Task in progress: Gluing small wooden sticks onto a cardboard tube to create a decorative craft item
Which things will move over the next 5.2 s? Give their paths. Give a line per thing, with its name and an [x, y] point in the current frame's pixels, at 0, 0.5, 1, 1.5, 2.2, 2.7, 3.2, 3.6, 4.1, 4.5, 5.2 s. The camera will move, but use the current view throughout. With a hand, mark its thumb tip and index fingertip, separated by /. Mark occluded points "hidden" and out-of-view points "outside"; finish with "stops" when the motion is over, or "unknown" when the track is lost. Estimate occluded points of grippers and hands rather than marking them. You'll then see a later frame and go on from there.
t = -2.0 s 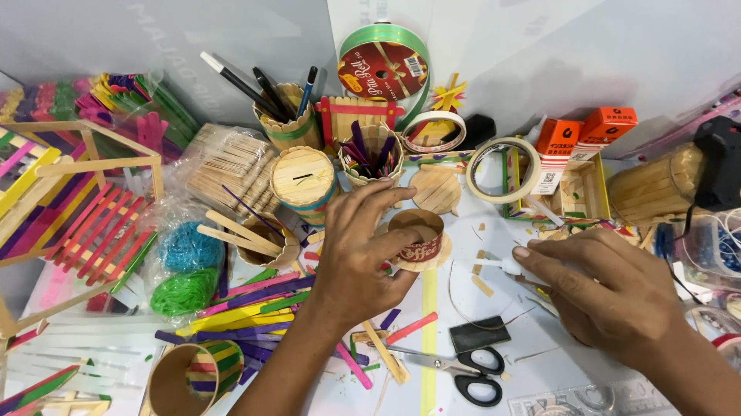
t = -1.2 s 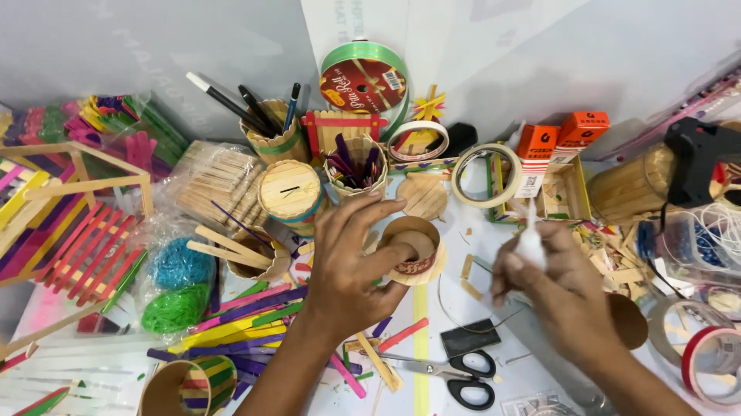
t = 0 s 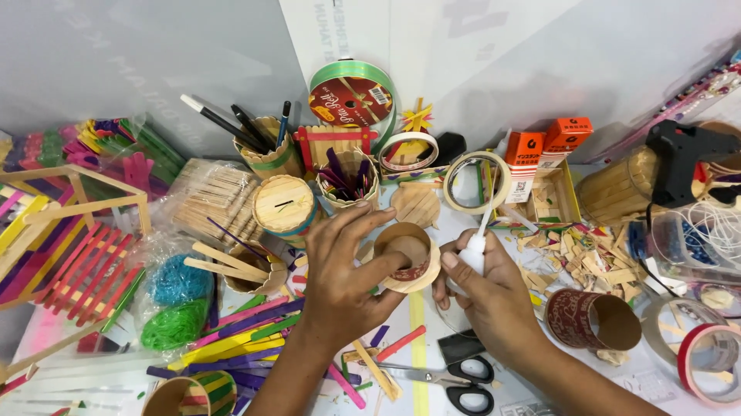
small white glue bottle with thin nozzle: [471, 259] [473, 266] [513, 257] [505, 255] [495, 257] [494, 256] [500, 250] [501, 254] [500, 253] [501, 247] [504, 236]
right hand: [448, 260]/[459, 250] [442, 265]/[459, 258] [506, 268]/[487, 235] [523, 258]/[504, 236] [516, 260]/[493, 239] [519, 257]/[493, 239] [526, 247]/[499, 233] [529, 254]/[502, 237] [526, 251]/[502, 235] [530, 244]/[505, 230] [533, 232]/[506, 218]

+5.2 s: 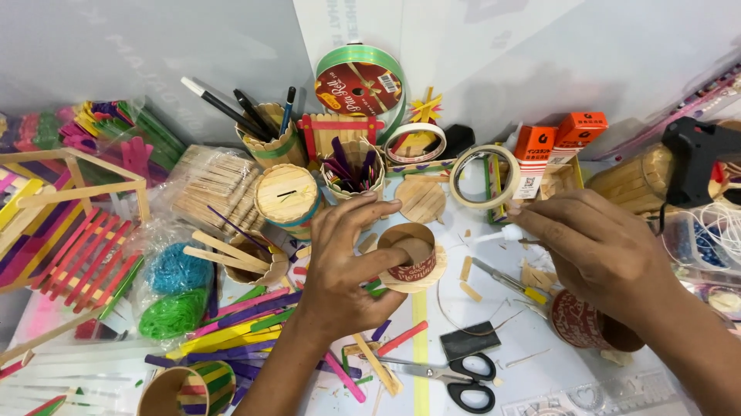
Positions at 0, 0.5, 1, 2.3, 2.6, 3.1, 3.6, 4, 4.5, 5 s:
short red printed paper cup on a round wooden base: [410, 255] [409, 252] [409, 253] [410, 257] [425, 268] [451, 280] [454, 279] [462, 280] [461, 280] [448, 289]
small white glue bottle with thin nozzle: [514, 232] [543, 201] [485, 221] hidden hidden hidden hidden hidden hidden hidden
left hand: [401, 273]/[407, 261] [397, 272]/[405, 257] [397, 269]/[403, 259] [398, 274]/[406, 262] [409, 288]/[419, 272] [432, 320]/[442, 287] [452, 312]/[453, 289] [444, 307]/[461, 287] [443, 300]/[459, 288] [425, 315]/[448, 290]
right hand: [544, 229]/[517, 213] [542, 214]/[540, 188] [478, 231]/[491, 214] [485, 293]/[508, 236] [435, 319]/[448, 234] [445, 326]/[475, 243] [441, 320]/[483, 247] [443, 315]/[495, 245] [440, 318]/[492, 244] [447, 331]/[462, 254]

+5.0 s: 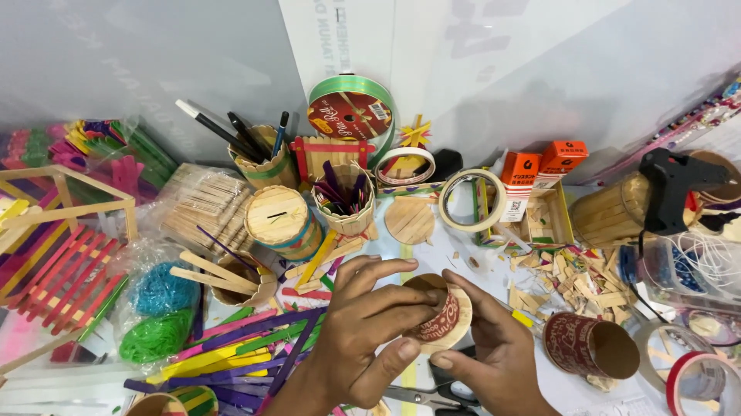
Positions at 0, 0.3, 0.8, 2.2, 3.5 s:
short red printed paper cup on a round wooden base: [437, 311] [433, 312] [429, 315] [417, 326] [445, 319]
left hand: [412, 339]/[436, 313] [409, 343]/[433, 308] [418, 322]/[425, 294] [418, 311]/[401, 242] [425, 317]/[430, 276]
right hand: [435, 353]/[451, 274] [445, 349]/[443, 282] [458, 336]/[424, 293] [411, 365]/[438, 300] [455, 323]/[461, 295]

